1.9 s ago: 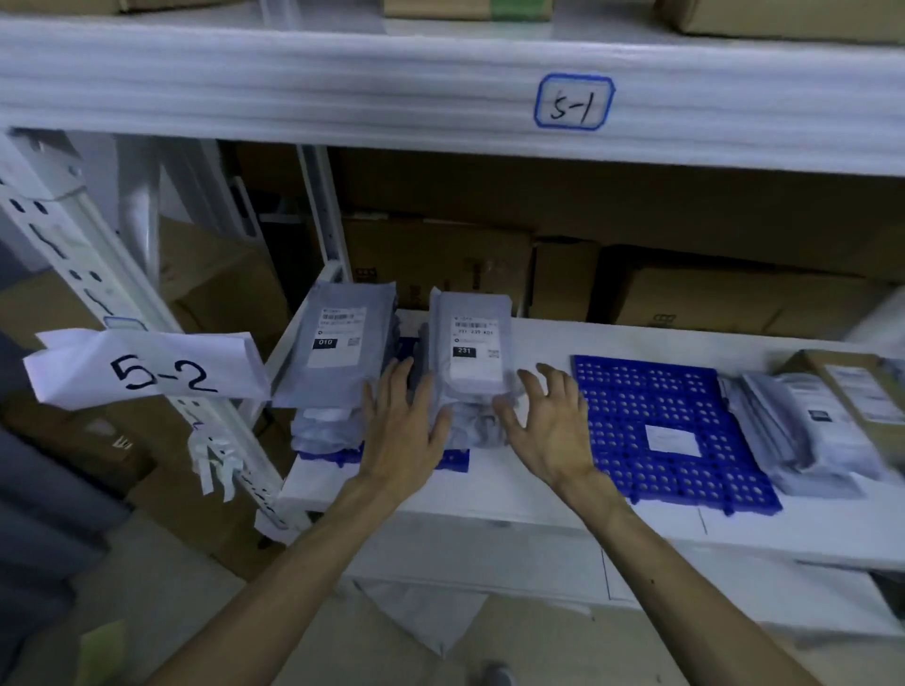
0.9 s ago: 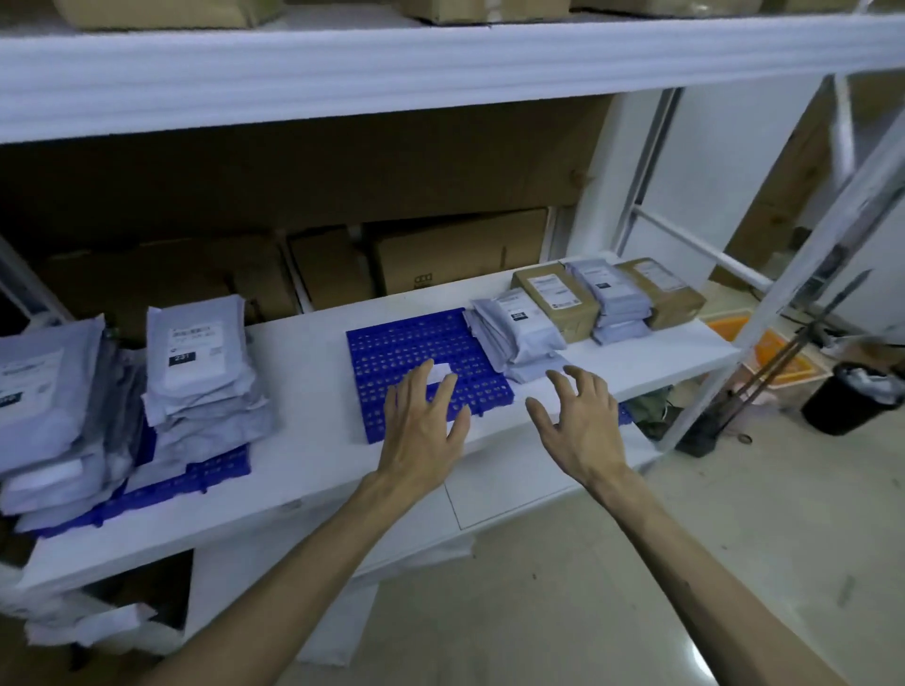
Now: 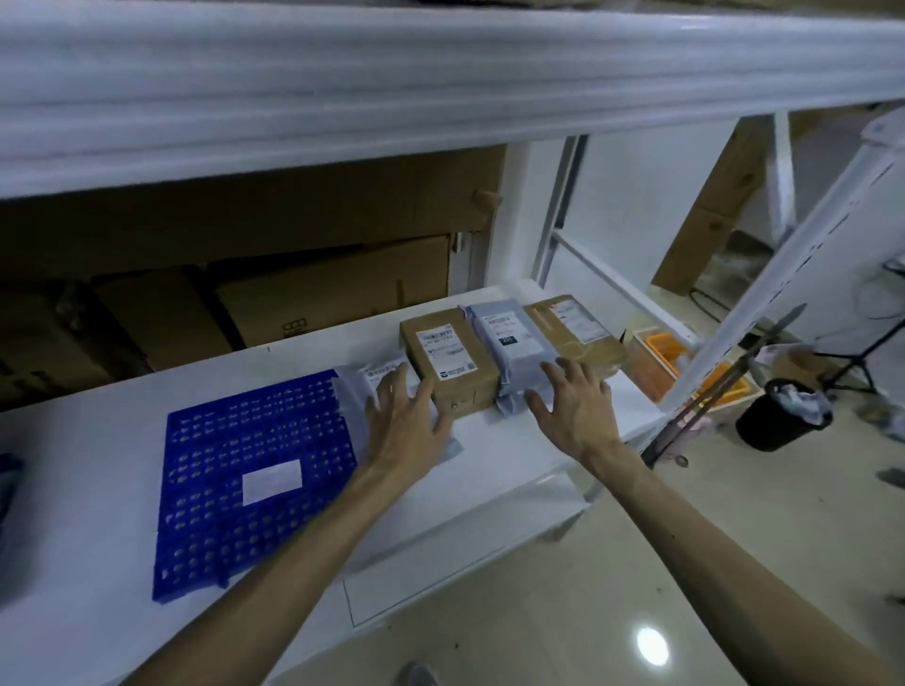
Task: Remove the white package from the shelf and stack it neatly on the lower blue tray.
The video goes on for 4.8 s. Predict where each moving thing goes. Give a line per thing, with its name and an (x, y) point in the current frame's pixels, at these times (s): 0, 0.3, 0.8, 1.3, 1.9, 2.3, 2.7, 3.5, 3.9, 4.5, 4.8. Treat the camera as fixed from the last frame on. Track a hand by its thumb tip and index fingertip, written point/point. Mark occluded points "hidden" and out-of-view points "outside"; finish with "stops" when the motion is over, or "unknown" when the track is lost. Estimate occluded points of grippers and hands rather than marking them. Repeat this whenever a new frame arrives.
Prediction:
small white mailer package: (389, 396) (389, 396) (389, 396) (400, 396) (399, 394) (405, 373) (372, 366) (251, 506) outside outside outside
white mailer package labeled 231: (512, 344) (512, 344) (512, 344) (514, 333) (517, 329) (529, 314) (512, 310) (426, 405) (354, 526) outside outside
left hand: (449, 407)/(430, 372) (449, 387)/(431, 350) (442, 388)/(412, 364) (440, 395)/(407, 363) (437, 397)/(404, 366) (434, 380)/(402, 349) (406, 382)/(371, 342) (305, 515)/(259, 461) outside/(128, 624) outside outside
right hand: (528, 393)/(546, 366) (523, 360)/(540, 340) (504, 348)/(510, 332) (498, 361)/(502, 332) (500, 353)/(508, 328) (513, 335)/(520, 310) (487, 345)/(500, 313) (404, 467)/(422, 408) (334, 603)/(352, 508) outside outside

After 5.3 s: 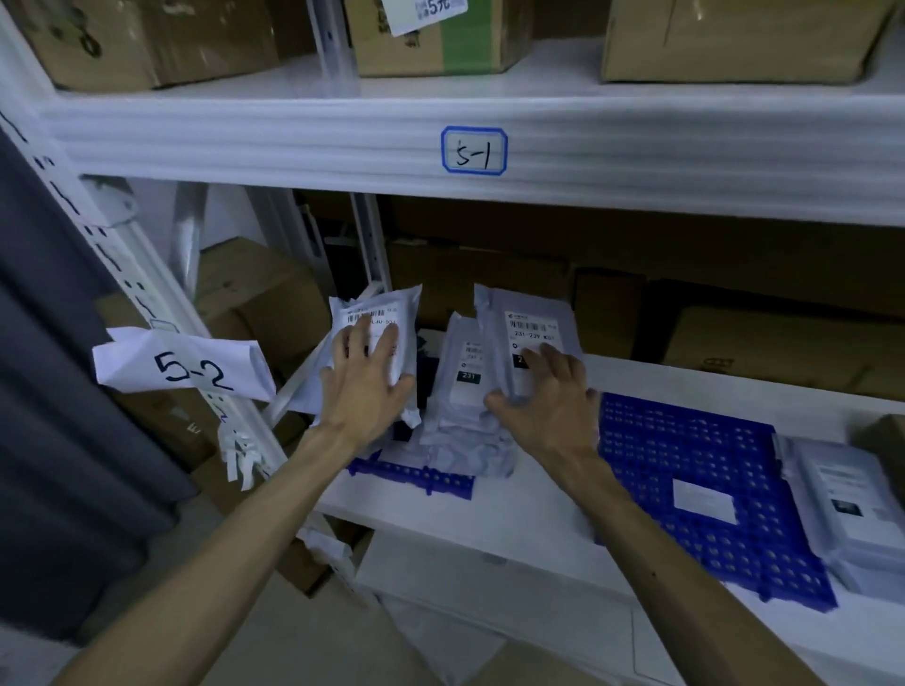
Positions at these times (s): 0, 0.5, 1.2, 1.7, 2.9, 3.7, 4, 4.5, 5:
small white mailer package: (373, 347) (331, 313) (301, 322) (295, 318) (439, 380) stops
white mailer package labeled 231: (529, 347) (513, 352) (501, 365) (500, 364) (473, 339) stops
left hand: (404, 375)/(388, 326) (385, 347)/(372, 306) (375, 349)/(367, 310) (378, 352)/(376, 323) (814, 562)/(807, 506) outside outside outside/(893, 501) outside/(879, 493)
right hand: (492, 393)/(528, 349) (451, 361)/(487, 338) (427, 370)/(463, 353) (433, 364)/(466, 350) outside outside outside outside outside

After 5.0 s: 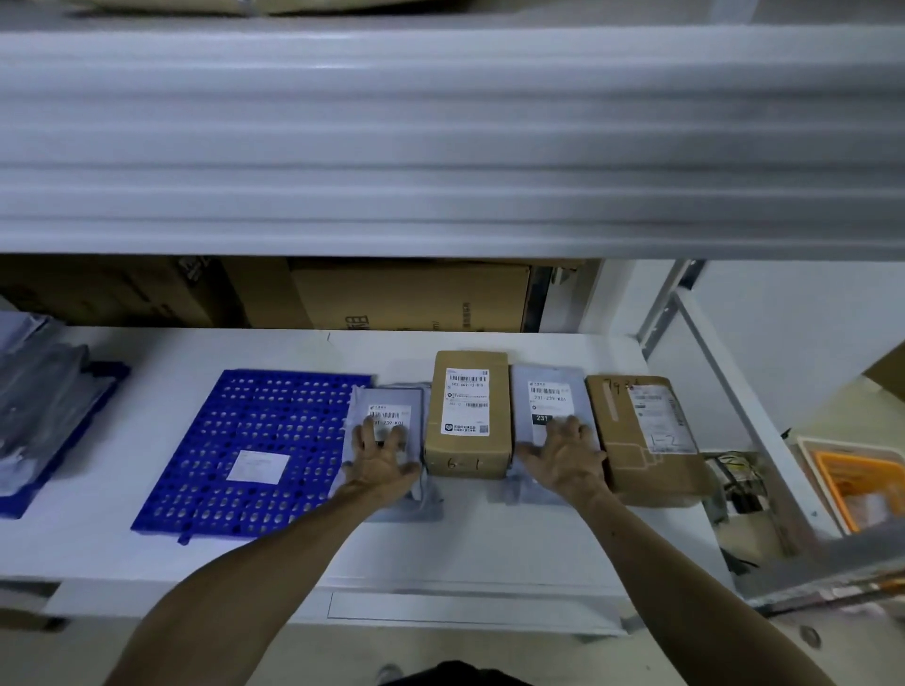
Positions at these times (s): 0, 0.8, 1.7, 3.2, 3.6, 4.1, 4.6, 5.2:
flat white mailer package: (385, 431) (386, 433) (363, 419) outside outside outside outside outside
white mailer package labeled 231: (552, 417) (550, 418) (562, 399) (74, 431) (1, 379) outside outside outside
left hand: (421, 465)/(403, 427) (423, 476)/(400, 425) (398, 451)/(379, 413) outside outside outside outside outside
right hand: (520, 442)/(553, 424) (504, 466)/(539, 411) (525, 432)/(557, 402) outside/(34, 464) outside outside outside outside

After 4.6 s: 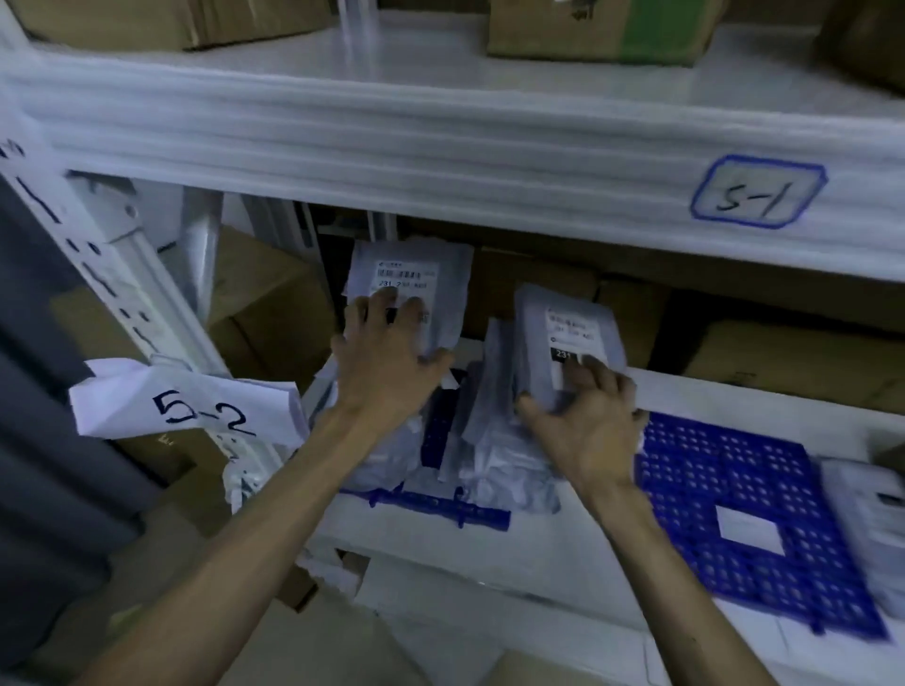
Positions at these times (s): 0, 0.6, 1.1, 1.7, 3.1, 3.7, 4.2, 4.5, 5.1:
flat white mailer package: (406, 304) (393, 329) (390, 338) (385, 337) (362, 314) stops
white mailer package labeled 231: (570, 347) (556, 355) (547, 365) (544, 364) (514, 346) stops
left hand: (445, 346)/(417, 304) (428, 356)/(401, 319) (422, 362)/(399, 329) (431, 365)/(410, 329) outside outside outside outside outside
right hand: (523, 395)/(568, 358) (500, 390)/(544, 367) (487, 402)/(531, 373) (506, 397)/(548, 370) outside outside outside outside outside

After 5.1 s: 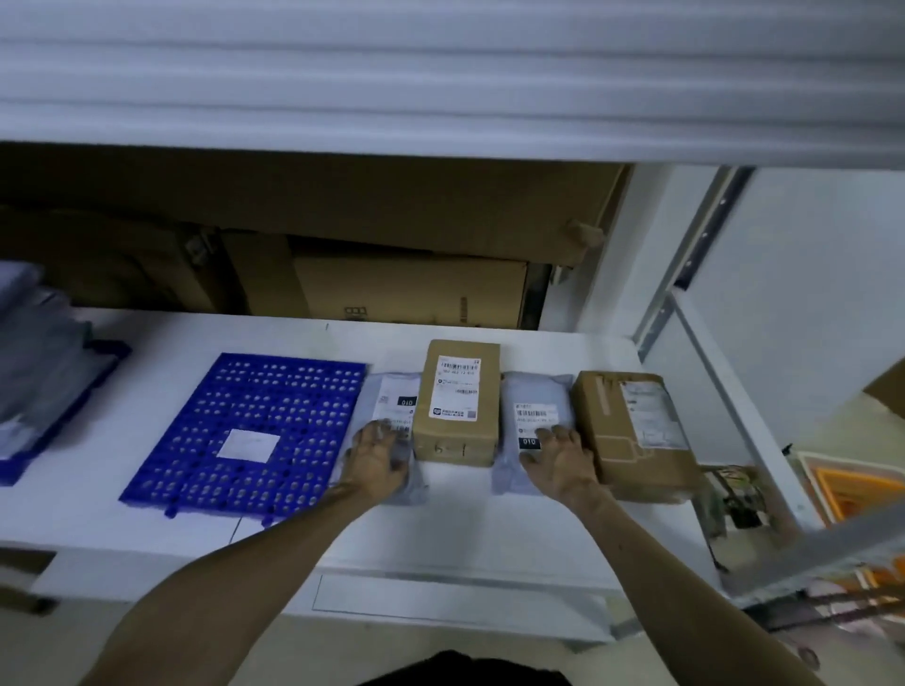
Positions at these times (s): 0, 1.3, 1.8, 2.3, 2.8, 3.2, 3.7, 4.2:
white mailer package labeled 010: (390, 429) (373, 405) (353, 405) (235, 477) outside outside outside outside
white mailer package labeled 010: (536, 427) (538, 415) (521, 432) (461, 487) (196, 523) outside outside outside
left hand: (406, 463)/(393, 430) (398, 421)/(382, 389) (367, 435)/(355, 392) (244, 531)/(226, 470) outside outside outside outside
right hand: (520, 453)/(539, 433) (504, 433)/(531, 410) (475, 460)/(507, 447) (412, 530)/(455, 479) (103, 595)/(191, 516) outside outside outside

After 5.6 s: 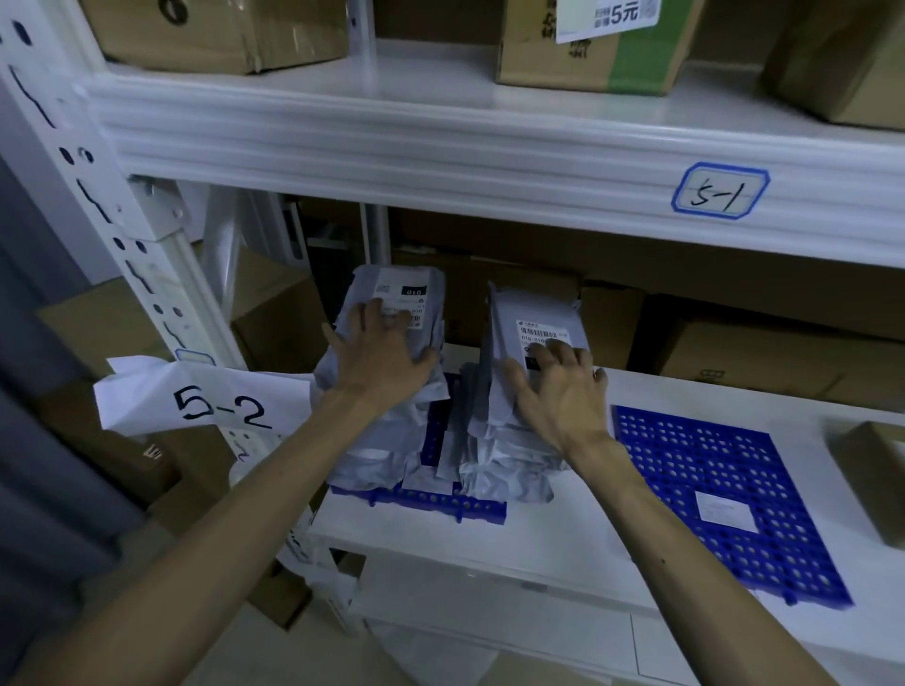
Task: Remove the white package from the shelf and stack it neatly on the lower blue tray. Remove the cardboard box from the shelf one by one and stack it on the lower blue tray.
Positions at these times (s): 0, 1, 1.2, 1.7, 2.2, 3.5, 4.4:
white mailer package labeled 010: (539, 351) (535, 369) stops
taped cardboard box with black icons: (219, 31) (219, 31) (219, 31) (219, 31) (219, 31) outside outside
left hand: (434, 345)/(408, 310) (433, 368)/(401, 322) (430, 370)/(387, 322) (324, 263)/(252, 164) (98, 14)/outside (251, 15)/outside outside
right hand: (509, 360)/(530, 353) (516, 365)/(540, 333) (536, 367)/(555, 316) (494, 297)/(526, 190) outside outside outside

